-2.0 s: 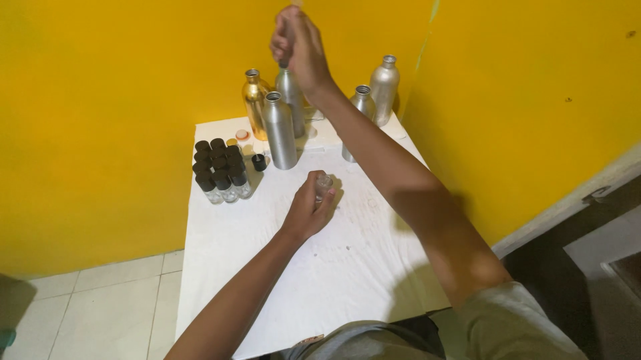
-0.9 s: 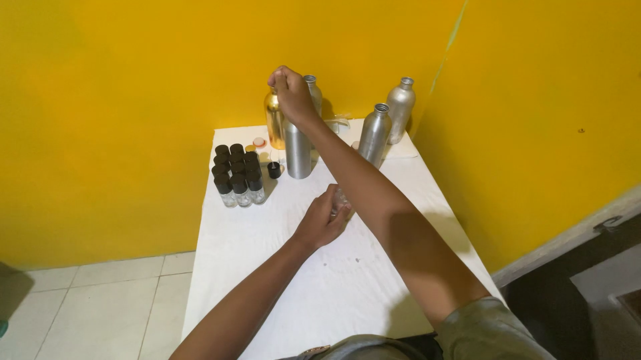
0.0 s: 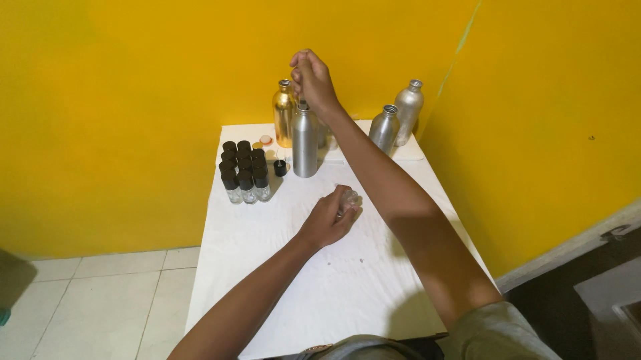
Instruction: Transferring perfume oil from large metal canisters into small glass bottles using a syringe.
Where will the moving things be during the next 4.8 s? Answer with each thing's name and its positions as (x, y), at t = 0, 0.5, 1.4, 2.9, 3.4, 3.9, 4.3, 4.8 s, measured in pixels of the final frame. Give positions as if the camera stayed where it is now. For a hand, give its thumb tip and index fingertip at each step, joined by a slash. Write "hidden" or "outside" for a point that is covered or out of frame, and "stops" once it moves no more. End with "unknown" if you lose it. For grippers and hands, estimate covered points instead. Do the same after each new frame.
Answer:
plastic syringe with needle: (299, 82) (311, 70) (401, 156) (394, 161) (394, 161) (395, 158) (398, 153) (385, 165)
right hand: (300, 53)/(291, 65) (315, 43)/(301, 47) (452, 125)/(422, 158) (427, 130)/(413, 158) (425, 131)/(413, 159) (429, 129)/(415, 157) (435, 123)/(418, 152) (385, 163)/(368, 165)

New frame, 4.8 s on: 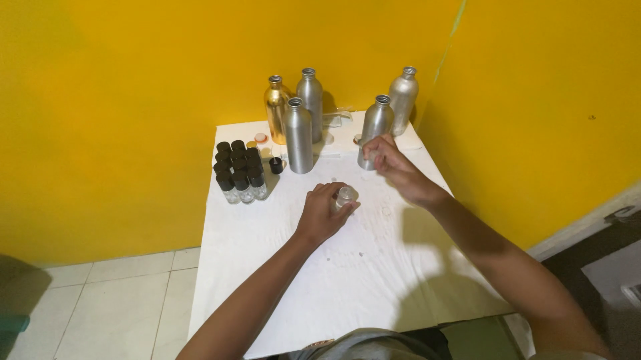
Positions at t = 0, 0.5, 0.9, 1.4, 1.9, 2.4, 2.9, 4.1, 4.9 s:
plastic syringe with needle: (377, 157) (359, 171) stops
black bottle cap: (276, 165) (276, 165) (276, 165) (275, 164) (282, 167) (287, 173) (324, 170) (347, 180) (345, 188)
left hand: (355, 206)/(348, 190) (352, 210)/(346, 194) (351, 211)/(347, 193) (298, 189)/(285, 164) (297, 191)/(291, 177) (302, 197)/(304, 174) (327, 179)/(339, 166) (351, 186)/(364, 180) (349, 198)/(350, 175)
right hand: (376, 154)/(360, 158) (362, 192)/(358, 183) (362, 192)/(358, 178) (368, 187)/(365, 172) (370, 188)/(366, 172) (369, 189)/(365, 172) (369, 189)/(365, 172) (367, 191)/(361, 179) (355, 209)/(354, 185)

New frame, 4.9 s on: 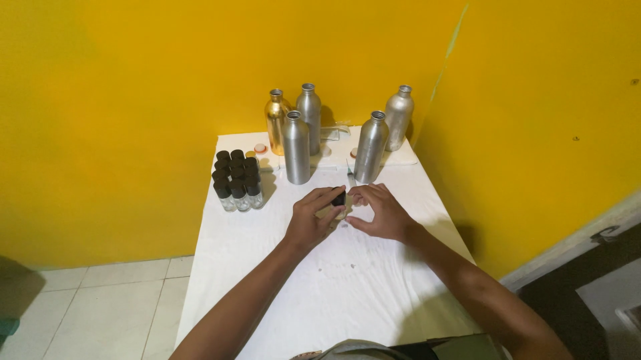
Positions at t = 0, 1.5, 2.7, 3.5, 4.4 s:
small clear glass bottle: (340, 211) (361, 209) (364, 213) (373, 210) (401, 204)
black bottle cap: (339, 198) (347, 197) (344, 197) (324, 191) (331, 193)
left hand: (344, 209)/(345, 187) (353, 206)/(349, 183) (343, 201)/(341, 187) (320, 193)/(319, 184) (328, 196)/(327, 184)
right hand: (350, 220)/(350, 196) (360, 208)/(351, 202) (365, 192)/(358, 220) (373, 204)/(363, 201) (413, 180)/(401, 205)

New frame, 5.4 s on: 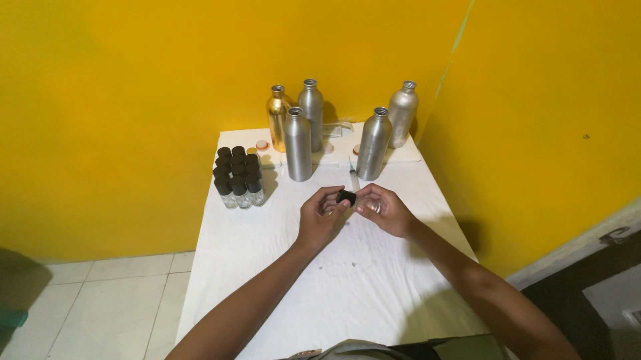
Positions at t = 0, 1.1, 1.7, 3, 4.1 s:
small clear glass bottle: (369, 205) (399, 162) (389, 163) stops
black bottle cap: (346, 198) (406, 147) (394, 148) stops
small clear glass bottle: (256, 197) (256, 197) (256, 197) (256, 199) (341, 188)
black bottle cap: (253, 184) (253, 184) (253, 184) (253, 184) (324, 182)
left hand: (349, 203)/(345, 188) (356, 231)/(363, 216) (355, 231)/(363, 216) (253, 198)/(259, 179) (329, 182)/(325, 173)
right hand: (358, 210)/(355, 195) (399, 159)/(408, 151) (387, 162)/(398, 152) (395, 167)/(408, 151) (348, 192)/(343, 186)

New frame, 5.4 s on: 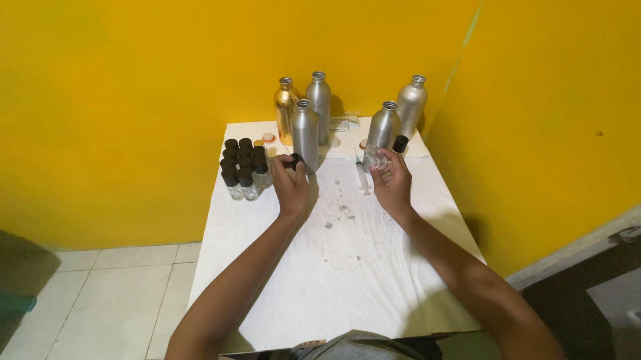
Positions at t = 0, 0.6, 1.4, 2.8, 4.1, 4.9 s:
plastic syringe with needle: (363, 177) (363, 177) (365, 180) (412, 59) (393, 83) (397, 80)
small clear glass bottle: (376, 159) (377, 156) (331, 182) (327, 175) stops
left hand: (300, 164)/(293, 161) (302, 173)/(288, 151) (341, 174)/(338, 173) (335, 177)/(332, 160) (336, 179)/(335, 162) (335, 181)/(335, 164)
right hand: (373, 166)/(380, 149) (371, 166)/(380, 149) (352, 188)/(348, 180) (426, 25)/(408, 32) (396, 59)/(387, 65) (406, 46)/(395, 52)

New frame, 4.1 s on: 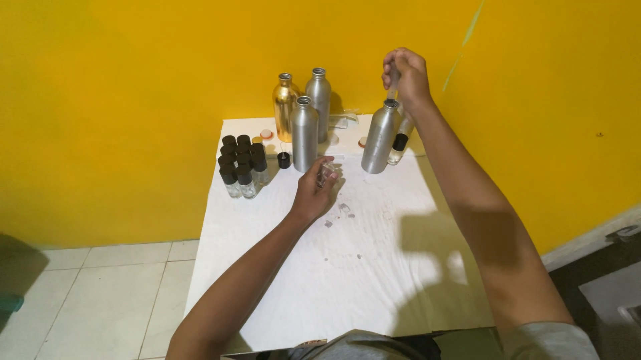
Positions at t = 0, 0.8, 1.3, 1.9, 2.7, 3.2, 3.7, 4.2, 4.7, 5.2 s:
plastic syringe with needle: (394, 80) (398, 76) (403, 68) (395, 101) (376, 132) (377, 134) (376, 133) (376, 134) (411, 85) (407, 70)
left hand: (335, 177)/(334, 159) (334, 178)/(335, 162) (335, 178)/(335, 162) (340, 180)/(337, 162) (341, 180)/(340, 164) (344, 180)/(339, 166) (343, 183)/(341, 171) (344, 182)/(339, 167) (338, 178)/(334, 165) (339, 177)/(335, 164)
right hand: (396, 56)/(387, 61) (406, 42)/(395, 49) (412, 35)/(401, 35) (447, 70)/(410, 107) (412, 99)/(392, 132) (408, 102)/(391, 133) (405, 103)/(392, 133) (402, 105)/(390, 133) (440, 66)/(417, 81) (429, 35)/(403, 32)

